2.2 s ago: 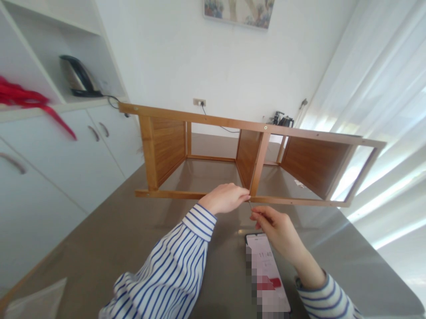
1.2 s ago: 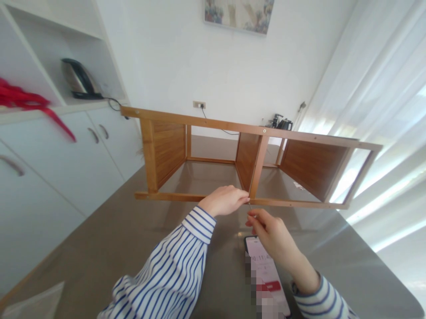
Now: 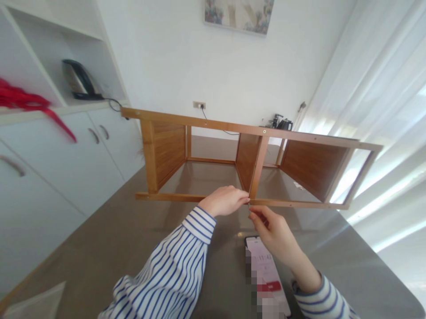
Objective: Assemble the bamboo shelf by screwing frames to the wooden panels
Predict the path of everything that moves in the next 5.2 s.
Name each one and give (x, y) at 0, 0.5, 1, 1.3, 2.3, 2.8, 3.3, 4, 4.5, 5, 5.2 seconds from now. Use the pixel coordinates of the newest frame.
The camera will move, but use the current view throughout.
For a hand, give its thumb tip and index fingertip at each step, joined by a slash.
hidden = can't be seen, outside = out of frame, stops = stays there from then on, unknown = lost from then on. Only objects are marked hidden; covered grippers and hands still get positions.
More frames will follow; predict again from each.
right hand: (254, 217)/(249, 213) (255, 219)/(248, 216) (260, 219)/(256, 221) (260, 219)/(255, 216) (255, 219)/(250, 215) (259, 217)/(253, 214) (258, 222)/(251, 215) (254, 222)/(250, 213) (254, 218)/(250, 219) stops

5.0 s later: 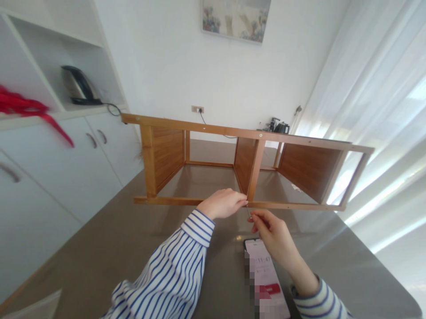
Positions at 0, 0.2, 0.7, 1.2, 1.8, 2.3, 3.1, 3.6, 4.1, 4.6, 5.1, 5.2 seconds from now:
right hand: (256, 218)/(251, 217) (255, 222)/(250, 219) (257, 224)/(251, 217) (256, 223)/(252, 219) (257, 224)/(251, 216) (256, 225)/(249, 216) (252, 220)/(258, 231) stops

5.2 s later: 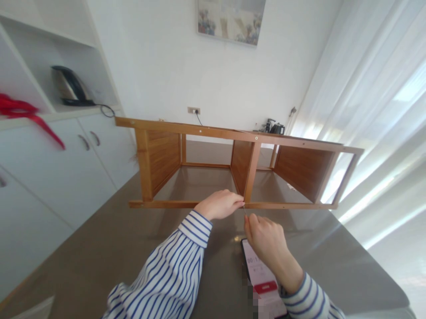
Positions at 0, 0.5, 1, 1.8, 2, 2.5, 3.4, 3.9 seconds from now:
small metal hex key: (244, 214) (244, 214) (245, 214) (244, 214) (243, 215) (244, 216) (272, 230) (270, 229)
left hand: (246, 204)/(238, 211) (246, 205)/(237, 211) (245, 205)/(237, 212) (246, 205)/(237, 212) (245, 206)/(238, 212) (245, 206)/(238, 212) (244, 209)/(235, 217) (236, 211)/(230, 216)
right hand: (249, 219)/(254, 229) (249, 220)/(253, 229) (248, 219)/(253, 229) (248, 218)/(253, 229) (248, 220)/(253, 229) (248, 220)/(252, 229) (277, 234)/(278, 240) (278, 237)/(276, 236)

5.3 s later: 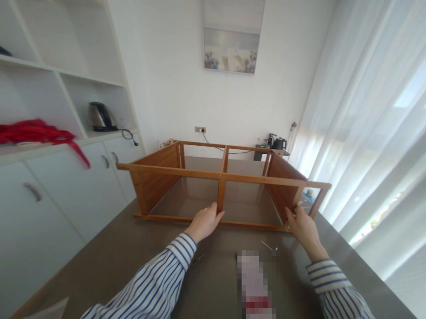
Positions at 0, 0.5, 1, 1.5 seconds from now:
bamboo shelf frame with panels: (223, 182) (206, 179) (204, 181) (204, 182)
left hand: (223, 213)/(217, 212) (204, 210)/(201, 209) (200, 219)/(197, 216) (198, 263)/(196, 259)
right hand: (288, 211)/(292, 214) (268, 211)/(273, 213) (268, 215)/(274, 210) (271, 227)/(274, 218)

